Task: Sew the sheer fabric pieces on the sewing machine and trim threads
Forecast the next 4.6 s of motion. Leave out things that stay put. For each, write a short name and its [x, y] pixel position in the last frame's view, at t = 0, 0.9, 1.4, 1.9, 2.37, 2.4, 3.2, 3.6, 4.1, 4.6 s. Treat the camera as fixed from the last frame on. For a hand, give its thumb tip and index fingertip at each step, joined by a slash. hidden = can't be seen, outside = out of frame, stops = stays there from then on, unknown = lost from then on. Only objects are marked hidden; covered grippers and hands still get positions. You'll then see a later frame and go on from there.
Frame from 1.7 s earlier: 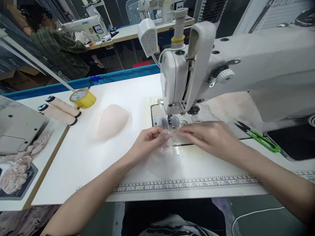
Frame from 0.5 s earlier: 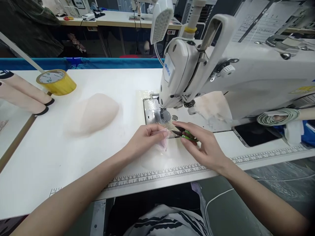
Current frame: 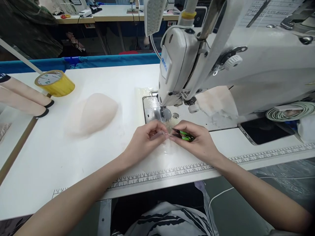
green and black thread snips: [185, 136] [198, 143] [198, 142] [200, 142] [202, 141] [202, 141] [210, 145] [214, 141] [222, 136] [209, 140]
sheer pale pink fabric piece: [163, 148] [165, 150] [164, 149] [166, 149] [167, 149] stops
left hand: [168, 135]/[167, 135] [165, 138]/[163, 147] [165, 138]/[163, 147] [167, 138]/[165, 147] [168, 139]/[166, 147] [167, 139]/[166, 147] [168, 139]/[166, 148] [173, 140]/[171, 137] [176, 137]/[171, 138] [176, 138]/[172, 140]
right hand: [170, 137]/[173, 135] [178, 145]/[172, 132] [178, 143]/[173, 131] [178, 144]/[173, 132] [180, 143]/[176, 132] [180, 143]/[176, 132] [182, 147]/[177, 135] [182, 143]/[176, 130] [188, 137]/[180, 125] [185, 139]/[175, 130]

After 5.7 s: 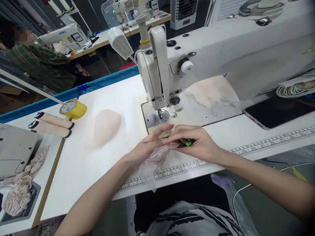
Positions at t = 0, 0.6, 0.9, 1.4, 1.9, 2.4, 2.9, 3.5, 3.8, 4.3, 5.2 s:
green and black thread snips: [185, 142] [183, 139] [181, 137] [185, 129] [181, 135] [181, 136] [180, 138] [180, 137] [180, 137] [180, 137] [175, 136]
sheer pale pink fabric piece: [156, 161] [159, 160] [170, 156] [167, 150] [163, 150] [161, 150] [158, 151] [158, 151] [158, 151] [158, 151] [160, 150]
left hand: [168, 139]/[174, 126] [168, 141]/[170, 130] [166, 145]/[168, 140] [170, 140]/[173, 140] [166, 133]/[170, 135] [165, 133]/[170, 138] [164, 132]/[168, 140] stops
right hand: [172, 146]/[165, 142] [166, 141]/[165, 140] [166, 140]/[165, 136] [172, 131]/[173, 126] [176, 137]/[172, 129] [176, 137]/[171, 131] [175, 139]/[170, 133] [176, 138]/[170, 131] [175, 138]/[169, 132] [175, 138]/[170, 131] [175, 136]/[172, 129]

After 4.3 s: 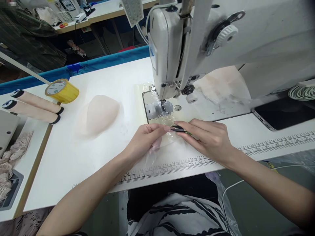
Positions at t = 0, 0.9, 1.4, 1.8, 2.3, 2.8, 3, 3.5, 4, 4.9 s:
green and black thread snips: [186, 132] [180, 130] [179, 130] [179, 130] [180, 131] [197, 126] [194, 128] [189, 130] [189, 130] [200, 127]
sheer pale pink fabric piece: [160, 146] [163, 144] [163, 144] [163, 144] [163, 144] [168, 145] [171, 145] [168, 144] stops
left hand: [170, 126]/[173, 133] [169, 125]/[171, 133] [171, 127]/[168, 135] [170, 127]/[169, 135] [172, 128]/[169, 135] [175, 131]/[175, 135] [179, 134]/[178, 137] [173, 128]/[175, 131] [173, 128]/[176, 132] [176, 131]/[173, 138]

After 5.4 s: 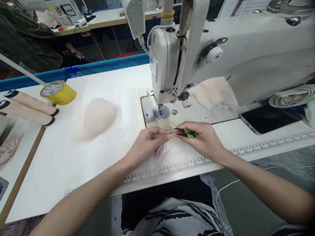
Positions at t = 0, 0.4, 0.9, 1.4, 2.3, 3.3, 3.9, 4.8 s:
green and black thread snips: [187, 134] [191, 128] [195, 132] [204, 130] [198, 140] [203, 136] [201, 132] [198, 150]
sheer pale pink fabric piece: [166, 147] [165, 151] [167, 154] [169, 152] [176, 155] [174, 153] [175, 153] [179, 160]
left hand: [173, 135]/[171, 140] [176, 137]/[170, 141] [178, 146]/[172, 149] [175, 145]/[172, 141] [179, 152]/[171, 150] [177, 144]/[173, 143] [178, 145]/[177, 143] [174, 150]/[176, 161]
right hand: [174, 134]/[174, 135] [187, 124]/[181, 125] [181, 132]/[183, 135] [186, 135]/[187, 141] [182, 148]/[183, 144] [182, 142]/[179, 134] [181, 142]/[184, 140] [180, 151]/[176, 148]

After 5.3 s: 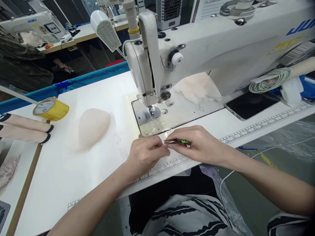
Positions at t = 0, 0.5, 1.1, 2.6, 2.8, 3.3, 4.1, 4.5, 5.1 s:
green and black thread snips: [181, 142] [176, 140] [183, 129] [197, 134] [186, 142] [201, 130] [190, 139] [191, 143] [258, 136]
sheer pale pink fabric piece: [172, 157] [174, 159] [163, 161] [161, 155] [162, 154] [161, 155] [162, 162] stops
left hand: [164, 145]/[166, 154] [165, 147]/[168, 155] [168, 146]/[172, 147] [165, 135]/[166, 141] [165, 136]/[160, 147] [165, 137]/[159, 150] [168, 146]/[172, 145] [167, 147]/[169, 152] [164, 145]/[168, 146]
right hand: [170, 143]/[167, 146] [172, 141]/[167, 141] [175, 135]/[177, 140] [174, 137]/[173, 133] [168, 142]/[165, 139] [184, 131]/[187, 134] [169, 142]/[169, 142] [168, 148]/[167, 142] [234, 141]/[233, 141]

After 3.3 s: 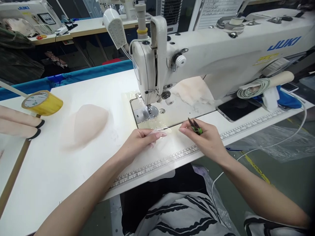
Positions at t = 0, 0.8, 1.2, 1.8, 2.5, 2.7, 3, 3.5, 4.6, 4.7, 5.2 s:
green and black thread snips: [196, 128] [186, 137] [187, 140] [244, 135] [234, 132] [195, 124] [200, 114] [201, 111] stops
sheer pale pink fabric piece: [160, 150] [161, 157] [161, 158] [160, 159] [155, 151] [150, 146] [141, 134] [153, 137] [152, 131] stops
left hand: [164, 133]/[157, 146] [167, 142]/[170, 141] [166, 143]/[167, 148] [164, 141]/[166, 142] [161, 136]/[162, 132] [159, 131]/[160, 127] [148, 124]/[151, 118] [153, 148]/[163, 140] [149, 124]/[140, 129] [148, 124]/[141, 133] [151, 125]/[149, 126]
right hand: [182, 128]/[184, 132] [168, 137]/[168, 138] [167, 143]/[166, 138] [224, 138]/[224, 139] [228, 131]/[217, 124] [194, 124]/[187, 116] [195, 116]/[188, 111] [147, 133]/[147, 133] [154, 127]/[151, 123] [155, 126]/[152, 123] [158, 123]/[153, 122]

